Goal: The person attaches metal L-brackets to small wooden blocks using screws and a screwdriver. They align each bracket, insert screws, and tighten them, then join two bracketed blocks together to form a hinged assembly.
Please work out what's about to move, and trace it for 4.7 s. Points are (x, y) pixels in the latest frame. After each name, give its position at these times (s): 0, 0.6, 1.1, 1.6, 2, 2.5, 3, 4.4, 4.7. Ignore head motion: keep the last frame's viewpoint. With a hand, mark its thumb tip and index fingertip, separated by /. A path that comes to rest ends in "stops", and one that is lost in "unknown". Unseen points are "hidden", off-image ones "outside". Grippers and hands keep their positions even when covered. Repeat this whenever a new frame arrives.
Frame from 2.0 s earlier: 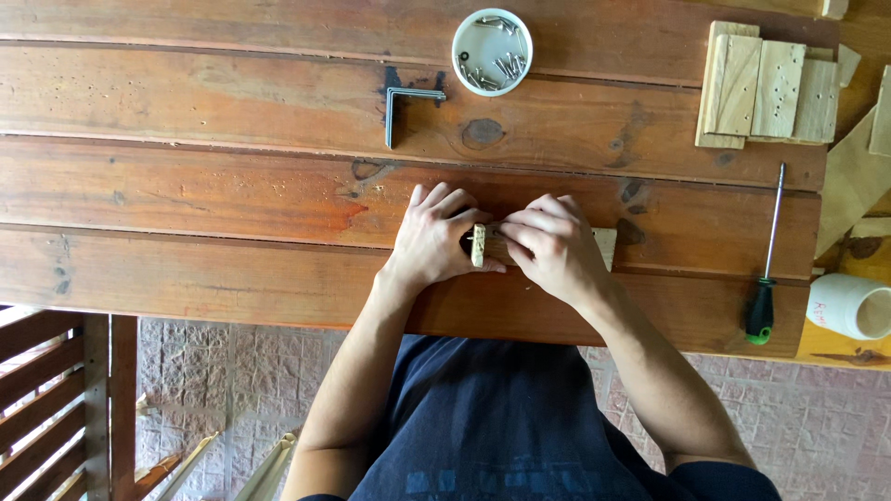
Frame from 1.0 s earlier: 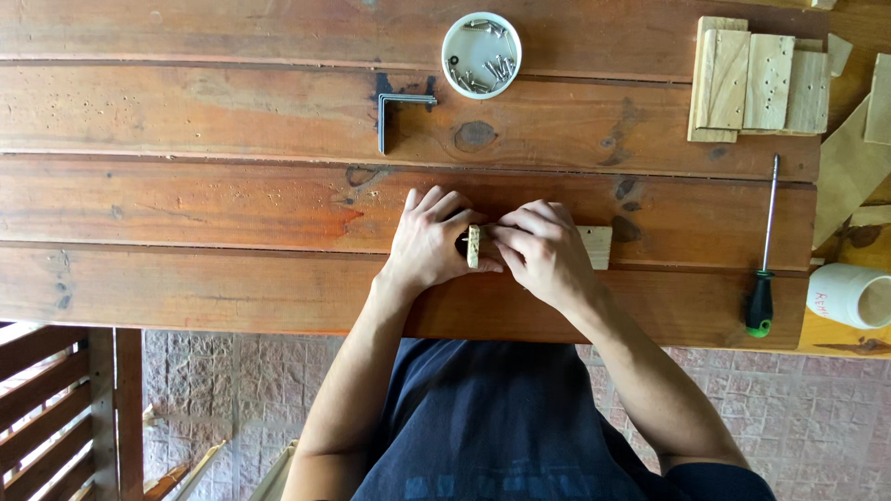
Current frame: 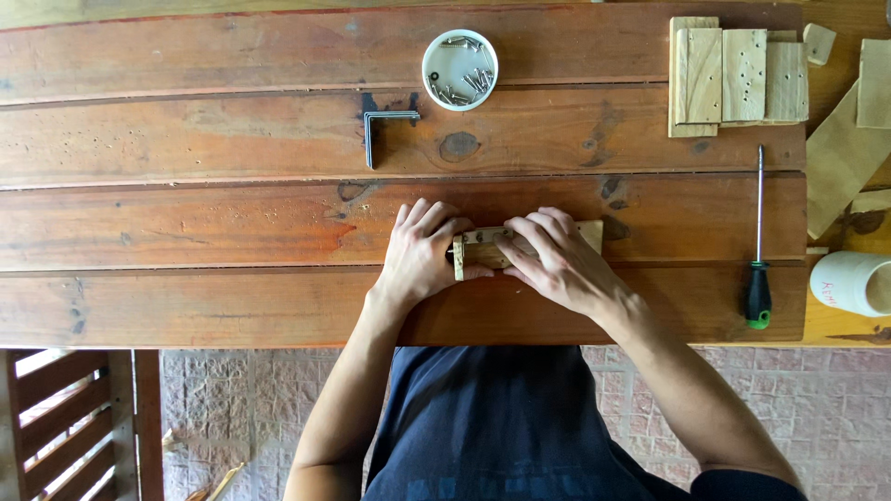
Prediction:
L-shaped wooden assembly with metal bracket: (510, 245) (522, 208) (535, 198) (620, 201) (647, 195) (564, 186) (508, 185) stops
screwdriver with black and green handle: (759, 255) (759, 255) (759, 255) (759, 255) (760, 259) (719, 281) (558, 312) (544, 309) (542, 312)
left hand: (489, 268)/(469, 229) (489, 283)/(478, 190) (499, 281)/(488, 190) (581, 280)/(568, 198) (611, 276)/(600, 195) (551, 277)/(510, 199) (499, 270)/(458, 193) (504, 280)/(468, 196) (503, 274)/(469, 199)
right hand: (507, 269)/(502, 243) (513, 224)/(506, 207) (530, 220)/(520, 211) (740, 280)/(749, 270) (751, 286)/(798, 278) (744, 321)/(740, 288) (566, 339)/(560, 318) (543, 343)/(551, 305) (555, 333)/(539, 311)

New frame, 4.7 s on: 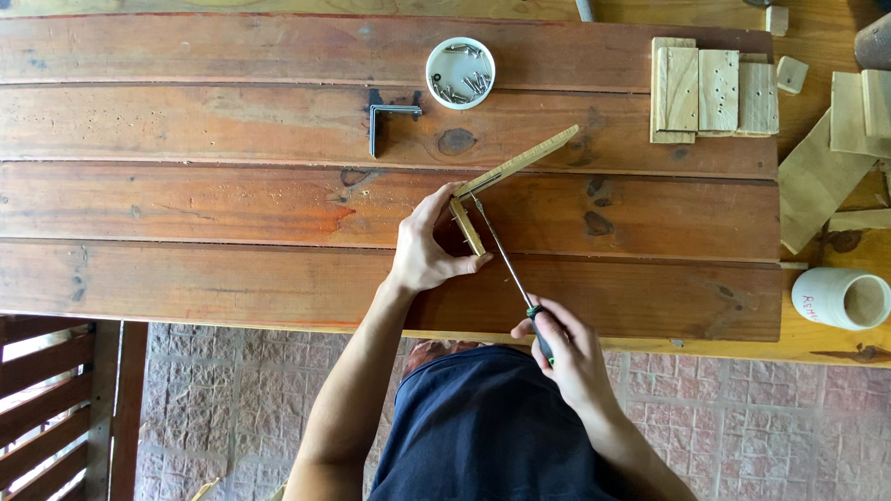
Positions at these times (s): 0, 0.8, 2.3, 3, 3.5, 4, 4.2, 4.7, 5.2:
L-shaped wooden assembly with metal bracket: (498, 173) (501, 175) (504, 178) (521, 182) (513, 200) (458, 193) (450, 189) (439, 191) (443, 202)
screwdriver with black and green handle: (526, 298) (534, 298) (530, 299) (664, 245) stops
left hand: (489, 257)/(461, 185) (489, 265)/(460, 184) (488, 266)/(457, 189) (498, 257)/(469, 187) (478, 257)/(456, 198) (425, 248)/(424, 181) (403, 239)/(414, 173) (416, 186)/(429, 175) (429, 203)/(437, 193)
right hand: (538, 317)/(523, 299) (530, 323)/(542, 301) (548, 300)/(529, 321) (651, 263)/(663, 251) (606, 229)/(630, 186) (468, 180)/(478, 162) (453, 179)/(462, 173) (443, 185)/(451, 174) (445, 195)/(457, 179)

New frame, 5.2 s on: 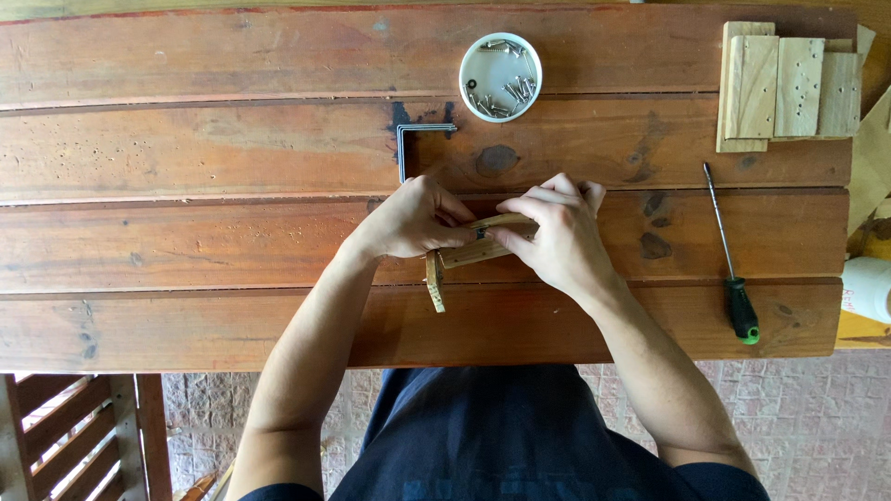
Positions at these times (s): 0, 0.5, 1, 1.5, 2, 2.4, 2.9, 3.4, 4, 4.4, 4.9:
L-shaped wooden assembly with metal bracket: (487, 239) (489, 240) (499, 233) (499, 228) (557, 209) (616, 236) (664, 246) (661, 242) (649, 234) (652, 232) (674, 231)
small silver screw: hidden hidden hidden (515, 87) (541, 244) (602, 259) (662, 280) (644, 268) (646, 260) (647, 255) (649, 249)
left hand: (473, 242)/(479, 226) (476, 238)/(482, 227) (472, 232)/(476, 234) (475, 232)/(480, 225) (531, 225)/(528, 230) (592, 259)/(587, 249) (633, 279)/(628, 258) (620, 266)/(619, 248) (611, 255)/(615, 242) (620, 256)/(616, 241) (635, 248)/(646, 237)
right hand: (489, 232)/(501, 211) (493, 233)/(503, 212) (508, 99)/(506, 91) (516, 90)/(517, 95) (544, 250)/(545, 247) (606, 262)/(604, 264) (663, 279)/(663, 279) (649, 269)/(647, 270) (637, 259)/(635, 258) (646, 257)/(634, 259) (735, 300)/(779, 288)

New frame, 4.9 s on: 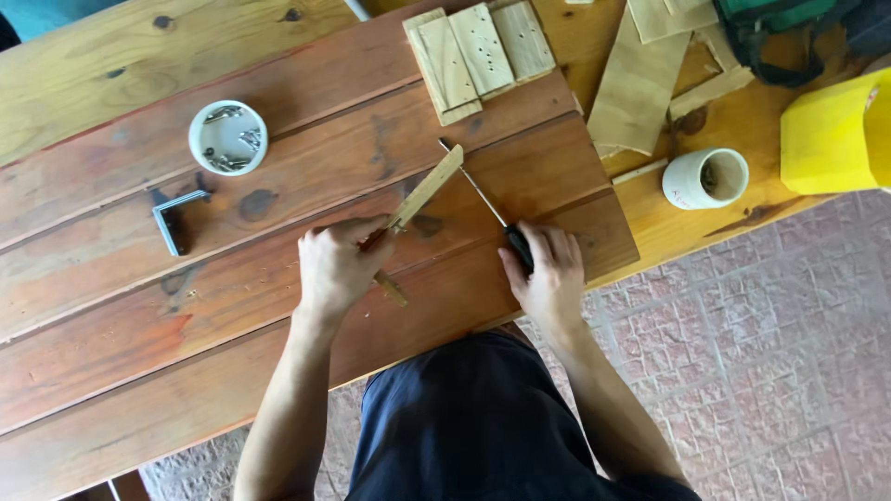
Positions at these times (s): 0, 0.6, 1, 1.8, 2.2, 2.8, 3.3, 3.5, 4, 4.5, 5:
L-shaped wooden assembly with metal bracket: (412, 206) (349, 221) (348, 216) (348, 216) (351, 216) (351, 216) (348, 221) (344, 219) stops
screwdriver with black and green handle: (504, 224) (452, 281) (453, 291) (449, 288) (453, 292) (453, 296) (456, 303) (446, 301) stops
small silver screw: (398, 230) (349, 228) (349, 239) (347, 236) (349, 239) (349, 240) (346, 245) (343, 242) stops
left hand: (386, 234)/(389, 221) (336, 251)/(334, 235) (330, 243)/(327, 230) (331, 248)/(330, 232) (331, 249)/(332, 231) (332, 247)/(332, 230) (326, 250)/(335, 251) (323, 251)/(325, 265) (324, 251)/(334, 252) stops
right hand: (505, 244)/(523, 219) (469, 294)/(451, 277) (467, 309)/(451, 291) (462, 308)/(450, 287) (463, 312)/(451, 295) (461, 315)/(452, 291) (453, 330)/(452, 303) (449, 320)/(440, 298) (449, 321)/(438, 298) (441, 317)/(439, 290) (436, 324)/(436, 289)

